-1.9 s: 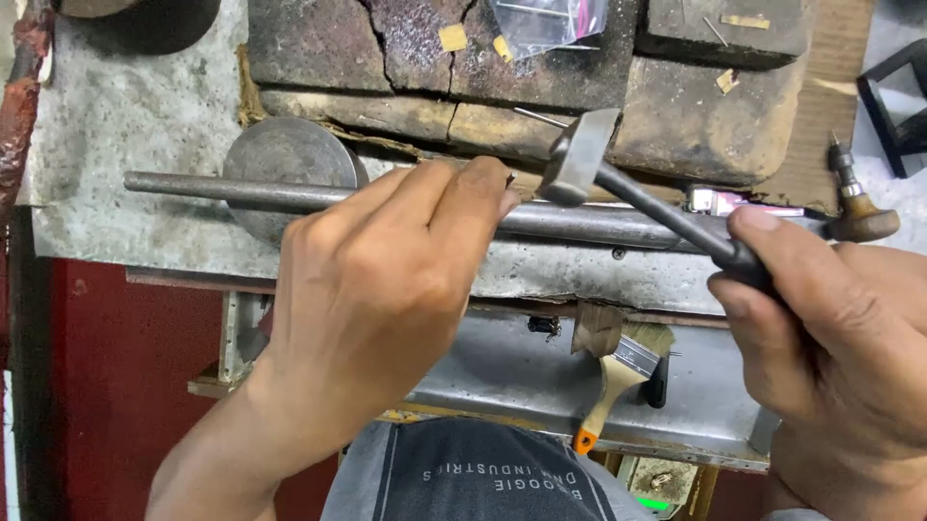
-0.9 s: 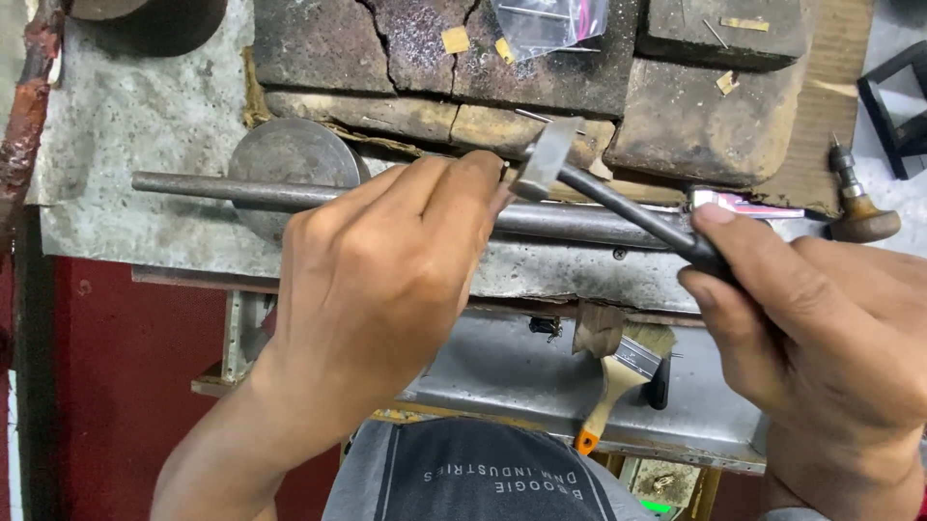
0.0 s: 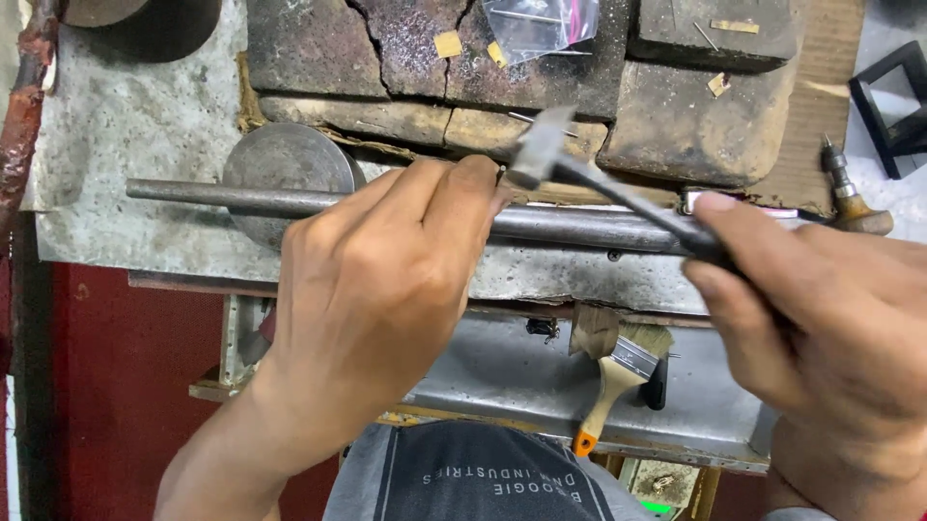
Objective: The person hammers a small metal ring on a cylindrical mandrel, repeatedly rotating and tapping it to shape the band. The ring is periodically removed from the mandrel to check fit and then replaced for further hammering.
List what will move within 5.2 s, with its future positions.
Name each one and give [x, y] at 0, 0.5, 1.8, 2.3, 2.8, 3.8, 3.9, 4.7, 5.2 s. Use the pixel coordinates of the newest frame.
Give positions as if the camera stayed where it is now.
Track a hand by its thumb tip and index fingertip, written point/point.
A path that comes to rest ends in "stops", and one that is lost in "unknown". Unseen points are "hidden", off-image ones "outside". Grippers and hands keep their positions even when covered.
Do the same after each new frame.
small steel hammer: [637, 204] [684, 204] [648, 203] [627, 209] [629, 219] [617, 226] [654, 232] [642, 215] [635, 216]
left hand: [495, 180]/[473, 197] [511, 185]/[481, 174] [500, 184]/[475, 190] [502, 182]/[473, 216] [494, 184]/[485, 186] [471, 178]/[484, 188] [509, 189]/[481, 204] stops
right hand: [698, 260]/[709, 197] [747, 274]/[773, 208] [714, 265]/[730, 202] [692, 263]/[706, 201] [695, 275]/[703, 212] [692, 268]/[695, 213] [718, 284]/[736, 224] [713, 270]/[726, 208] [696, 273]/[715, 208]

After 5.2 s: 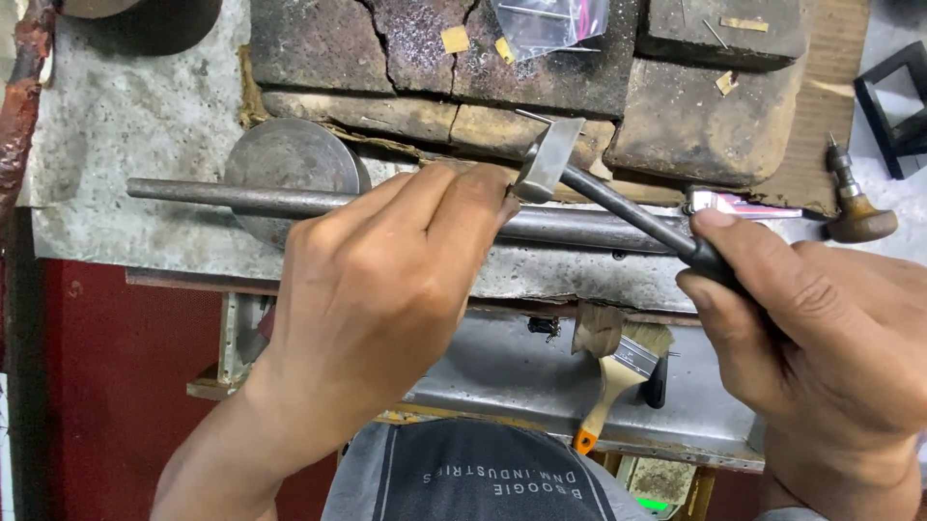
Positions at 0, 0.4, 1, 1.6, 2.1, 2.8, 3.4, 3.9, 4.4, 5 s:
small steel hammer: [636, 216] [649, 227] [864, 265] [585, 315] [506, 327] [483, 328] [483, 330] [513, 325] stops
thin metal punch: [511, 188] [510, 191] [487, 187] hidden hidden hidden hidden hidden hidden [418, 229]
gold ring: hidden hidden hidden [480, 219] [477, 219] [471, 218] [470, 216] [479, 218] [480, 213] [472, 193]
tapered steel ring mandrel: [513, 224] [513, 224] [513, 224] [501, 214] [451, 201] [417, 195] [418, 198] [438, 201] stops
left hand: [505, 186]/[483, 205] [498, 187]/[483, 201] [498, 195]/[485, 204] [447, 227]/[440, 205] [453, 222]/[454, 205] [426, 208]/[447, 205] [429, 211]/[449, 204] [428, 210]/[456, 204] [442, 208]/[456, 199] [432, 200]/[469, 210]
right hand: [697, 273]/[715, 208] [707, 280]/[721, 220] [827, 277]/[799, 258] [582, 246]/[595, 220] [527, 263]/[503, 238] [507, 263]/[499, 241] [506, 266]/[501, 240] [541, 262]/[525, 239] stops

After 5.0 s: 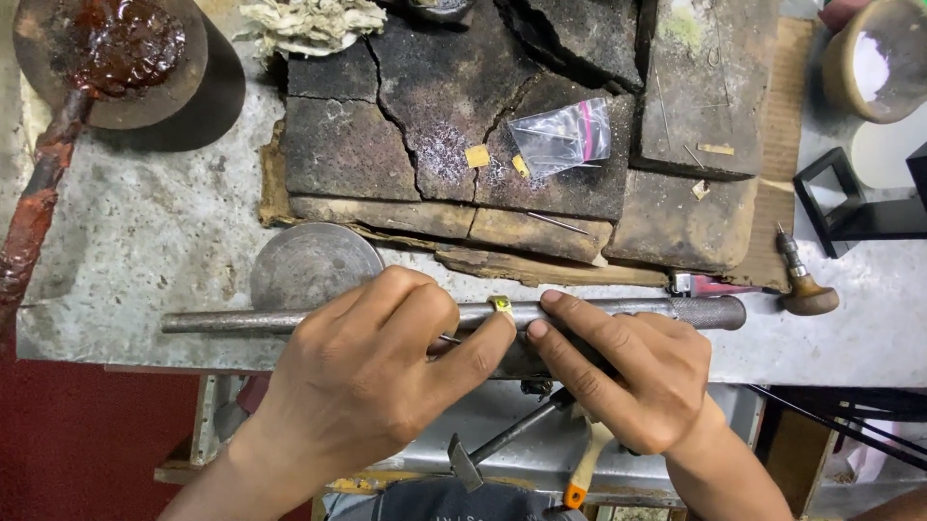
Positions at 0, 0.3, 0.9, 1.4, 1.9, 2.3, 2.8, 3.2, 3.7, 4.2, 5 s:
small steel hammer: [529, 420] [534, 420] [668, 407] [691, 443] [692, 450] [720, 404] [648, 380] [643, 370] [672, 388] [660, 378] [708, 321]
thin metal punch: [450, 340] [446, 336] [382, 281] [464, 320] [535, 354] [540, 348] [538, 355] [538, 356] [540, 356] [542, 351] [426, 405]
tapered steel ring mandrel: [472, 316] [471, 315] [544, 363] stops
left hand: [463, 313]/[497, 321] [473, 319]/[490, 317] [473, 376]/[466, 405] [507, 345]/[516, 344] [512, 337]/[513, 362] [469, 325]/[499, 360] [496, 324]/[500, 364] [507, 332]/[501, 352] [472, 317]/[490, 375] [491, 311]/[498, 362] [421, 399]/[412, 314]
right hand: [557, 356]/[540, 329] [560, 350]/[545, 324] [652, 335]/[683, 315] [673, 366]/[721, 347] [674, 374]/[722, 352] [707, 414]/[719, 372] [696, 426]/[709, 376] [696, 429]/[700, 367] [725, 435]/[730, 377] [708, 433]/[712, 368] [734, 377]/[743, 327]

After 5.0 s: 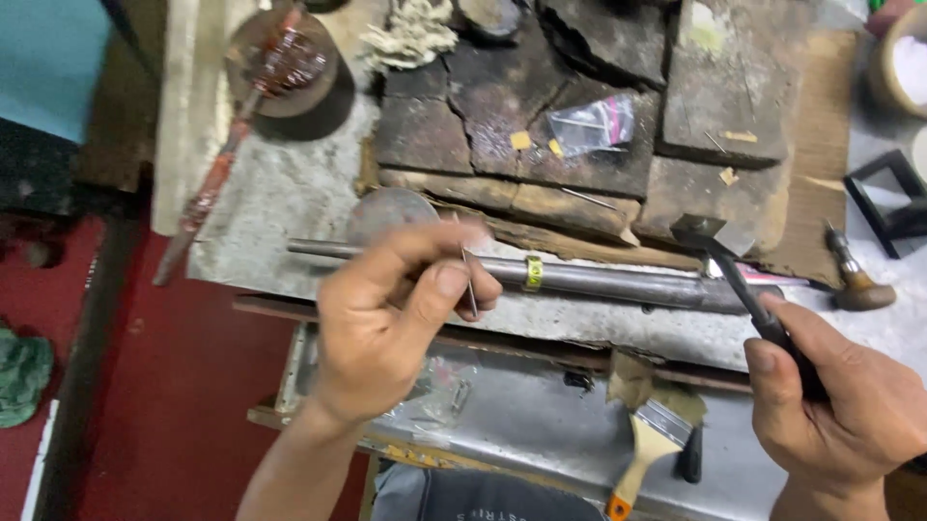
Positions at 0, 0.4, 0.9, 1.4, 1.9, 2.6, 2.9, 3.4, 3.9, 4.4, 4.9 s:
small steel hammer: [743, 291] [720, 293] [718, 301] [712, 303] [714, 309] [734, 320] [731, 323] [725, 325] [733, 330] [733, 334] [666, 322]
thin metal punch: [469, 281] [474, 286] [483, 296] [491, 305] [478, 280] [548, 271] [554, 271] [557, 283] [557, 275] [560, 264] [563, 260]
left hand: [465, 275]/[464, 212] [471, 291]/[486, 260] [486, 295]/[506, 270] [496, 308]/[513, 296] [475, 303]/[489, 273] [547, 276]/[545, 272] [547, 267]/[546, 269] [518, 256]/[542, 272] [531, 247]/[535, 279] [539, 242]/[518, 286] [526, 240]/[531, 278]
right hand: [768, 342]/[782, 299] [748, 333]/[756, 301] [743, 336]/[753, 307] [738, 335]/[748, 306] [733, 341]/[748, 310] [754, 359]/[771, 320] [750, 362]/[770, 323] [746, 364]/[767, 327] [750, 366]/[770, 331] [750, 372]/[771, 328] [719, 364]/[742, 323]

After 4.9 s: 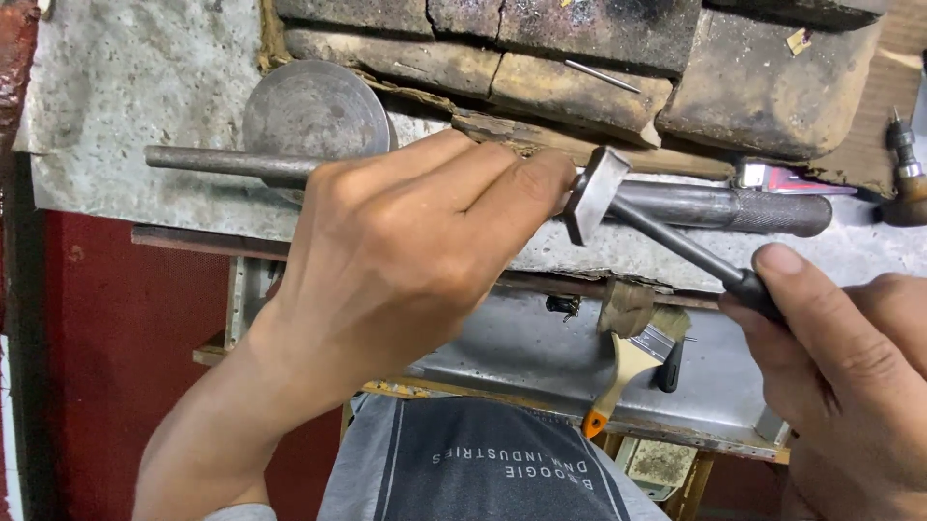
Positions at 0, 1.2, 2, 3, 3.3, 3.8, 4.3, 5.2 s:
small steel hammer: [684, 247] [739, 269] [735, 256] [678, 242] [764, 258] [678, 245] [689, 241] [704, 244]
left hand: [517, 142]/[524, 201] [496, 143]/[510, 224] [546, 157]/[527, 206] [535, 149]/[535, 181] [506, 142]/[523, 208] [512, 151]/[537, 192] [529, 146]/[550, 172] [542, 161]/[541, 175]
right hand: [745, 298]/[787, 250] [761, 310]/[816, 269] [771, 295]/[833, 269] [732, 300]/[770, 258] [787, 305]/[816, 279] [741, 297]/[759, 251] [738, 302]/[764, 246] [744, 306]/[769, 253]

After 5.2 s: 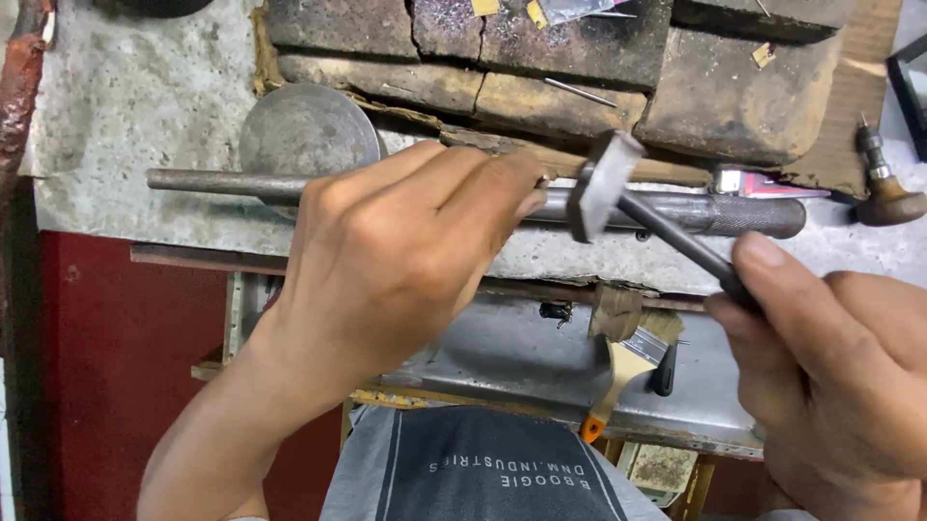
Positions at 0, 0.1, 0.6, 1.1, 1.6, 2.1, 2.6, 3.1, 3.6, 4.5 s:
small steel hammer: [682, 240] [691, 245] [672, 234] [671, 235] [659, 226] [641, 301] [531, 330] [520, 329] [517, 324] [517, 315]
gold ring: hidden hidden hidden hidden hidden [511, 198] [522, 197] [515, 189] [517, 190] [513, 176]
tapered steel ring mandrel: [543, 204] [543, 204] [543, 204] [543, 204] [543, 204] [543, 204] [503, 187] [475, 182] stops
left hand: [522, 164]/[523, 178] [531, 171]/[514, 191] [520, 165]/[522, 178] [533, 174]/[516, 185] [507, 169]/[517, 168] [453, 205]/[470, 183] [519, 211]/[504, 172] [486, 195]/[498, 177] [482, 185]/[501, 174] [479, 181]/[505, 186]
right hand: [721, 298]/[743, 247] [731, 299]/[760, 249] [745, 299]/[781, 249] [725, 298]/[748, 243] [719, 293]/[737, 230] [660, 269]/[679, 260] [556, 251]/[534, 228] [538, 251]/[529, 222] [540, 252]/[534, 224] [540, 240]/[546, 209]

